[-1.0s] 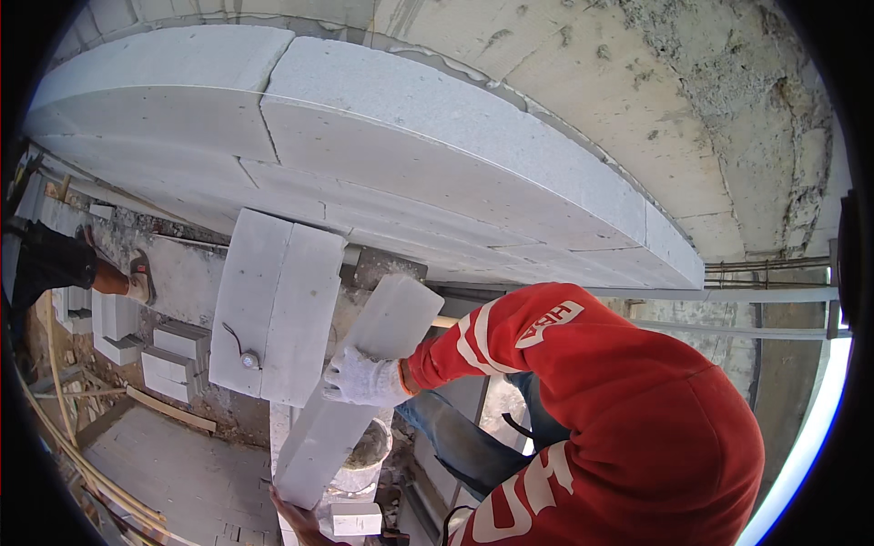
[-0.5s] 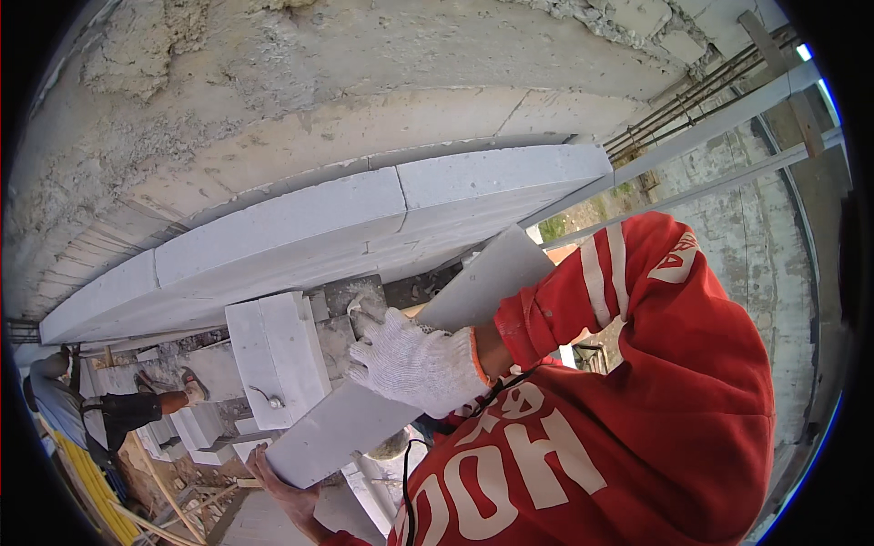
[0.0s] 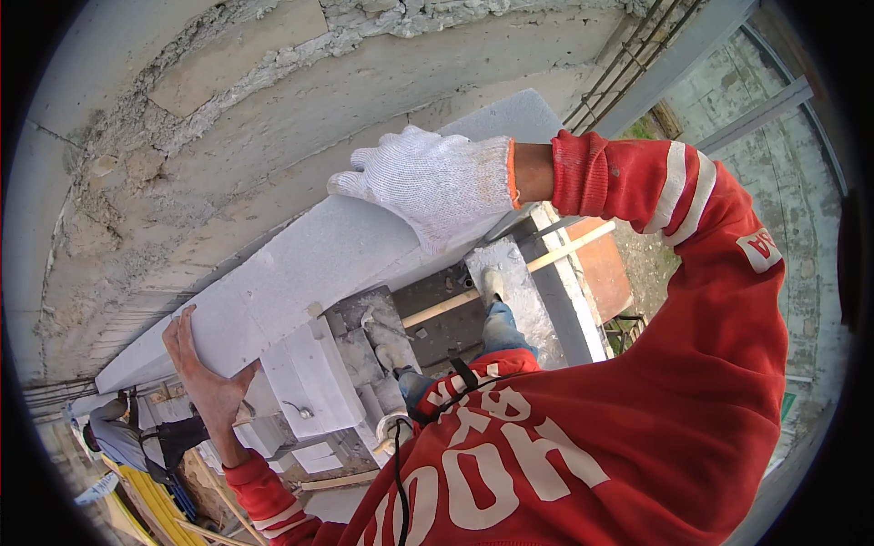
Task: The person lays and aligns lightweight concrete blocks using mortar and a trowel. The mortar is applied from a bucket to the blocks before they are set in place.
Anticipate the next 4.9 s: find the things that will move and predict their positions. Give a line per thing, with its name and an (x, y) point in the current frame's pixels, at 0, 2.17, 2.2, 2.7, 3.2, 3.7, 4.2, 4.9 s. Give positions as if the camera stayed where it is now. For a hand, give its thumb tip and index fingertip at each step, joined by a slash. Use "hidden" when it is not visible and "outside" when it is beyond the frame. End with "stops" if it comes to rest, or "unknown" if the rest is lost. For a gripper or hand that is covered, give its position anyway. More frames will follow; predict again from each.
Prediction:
long light-grey concrete block: (352, 243) (428, 191) (426, 192) (424, 189) (429, 176) (450, 164) (449, 176) (446, 172)
left hand: (247, 367)/(191, 312) (334, 246)/(299, 181) (334, 246)/(299, 182) (333, 246)/(298, 182) (350, 232)/(304, 168) (476, 177)/(459, 101) (481, 181)/(467, 110) (480, 178)/(467, 106)
right hand: (426, 233)/(354, 186) (515, 159)/(463, 111) (515, 159)/(465, 111) (513, 156)/(461, 106) (549, 222)/(556, 209) (595, 141)/(584, 137) (560, 160)/(558, 148) (577, 148)/(573, 145)

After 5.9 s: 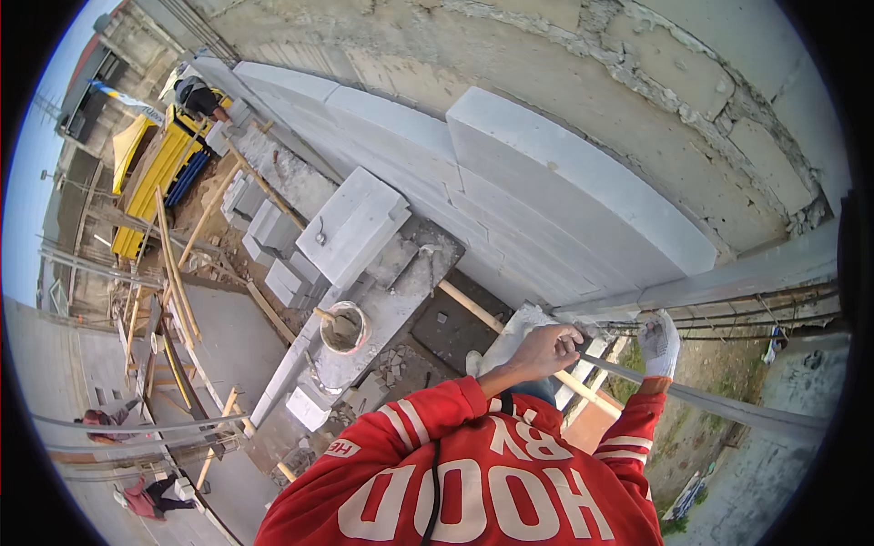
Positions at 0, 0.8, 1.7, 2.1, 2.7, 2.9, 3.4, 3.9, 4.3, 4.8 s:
left hand: (576, 355)/(579, 342) (637, 309)/(634, 297) (641, 302)/(637, 302) (644, 295)/(637, 294) (642, 291)/(637, 293) (640, 293)/(636, 295) (637, 296)/(631, 298) (641, 299)/(635, 301) (635, 290)/(627, 295) (633, 302)/(628, 307)
right hand: (663, 315)/(659, 316) (680, 309)/(680, 310) (675, 320)/(672, 322) (671, 313)/(666, 319) (671, 310)/(670, 302) (669, 309)/(668, 304) (666, 307)/(663, 304) (671, 313)/(666, 313) (657, 309)/(654, 305) (659, 316)/(657, 312)

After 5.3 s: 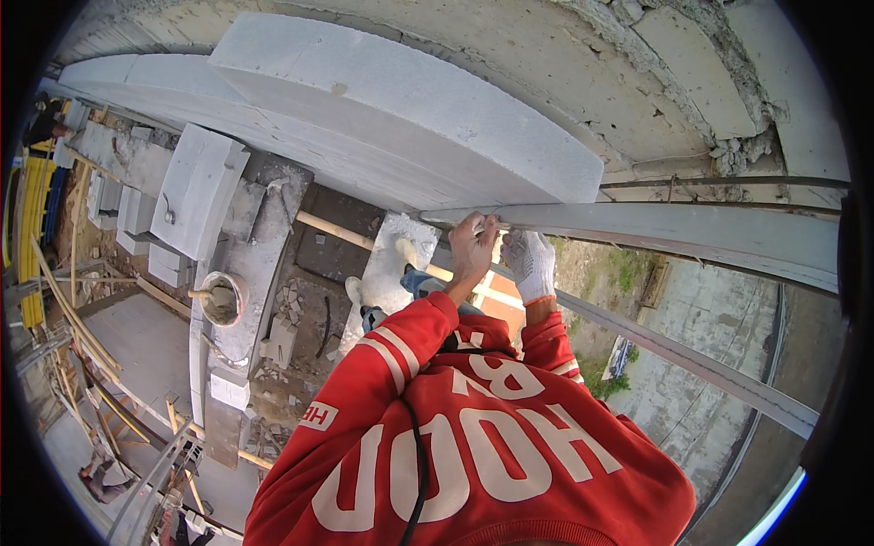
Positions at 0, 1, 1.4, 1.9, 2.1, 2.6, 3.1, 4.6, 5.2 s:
left hand: (492, 218)/(488, 227) (508, 206)/(500, 211) (472, 232)/(467, 240) (451, 168)/(445, 160) (455, 155)/(451, 152) (343, 92)/(341, 65) (354, 75)/(355, 61) (529, 180)/(549, 134) (525, 171)/(549, 130)
right hand: (529, 226)/(525, 225) (526, 227)/(523, 226) (529, 226)/(533, 223) (568, 220)/(565, 224) (577, 218)/(572, 225) (582, 221)/(584, 209) (580, 225)/(581, 223) (590, 225)/(591, 224) (593, 228)/(591, 222)

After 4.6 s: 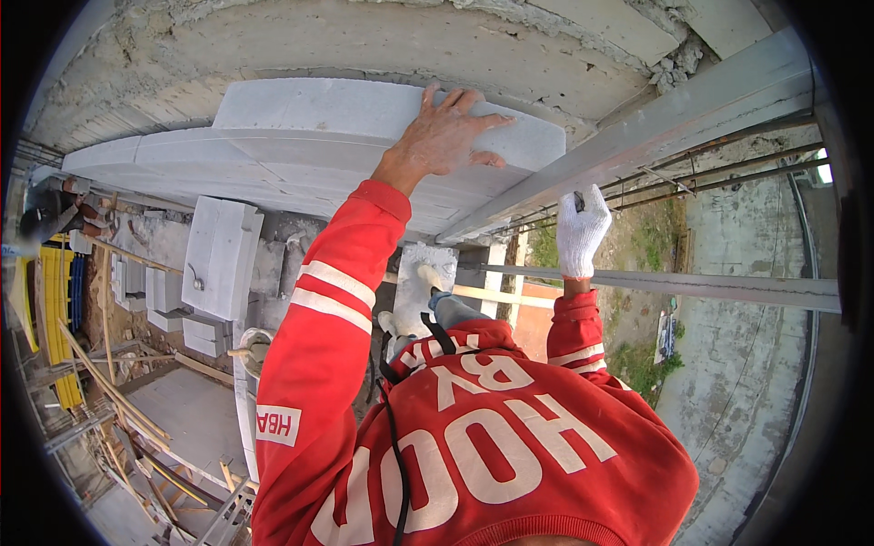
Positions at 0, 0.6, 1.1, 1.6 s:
left hand: (502, 165)/(508, 121) (496, 159)/(507, 118) (491, 163)/(490, 160) (457, 209)/(454, 194)

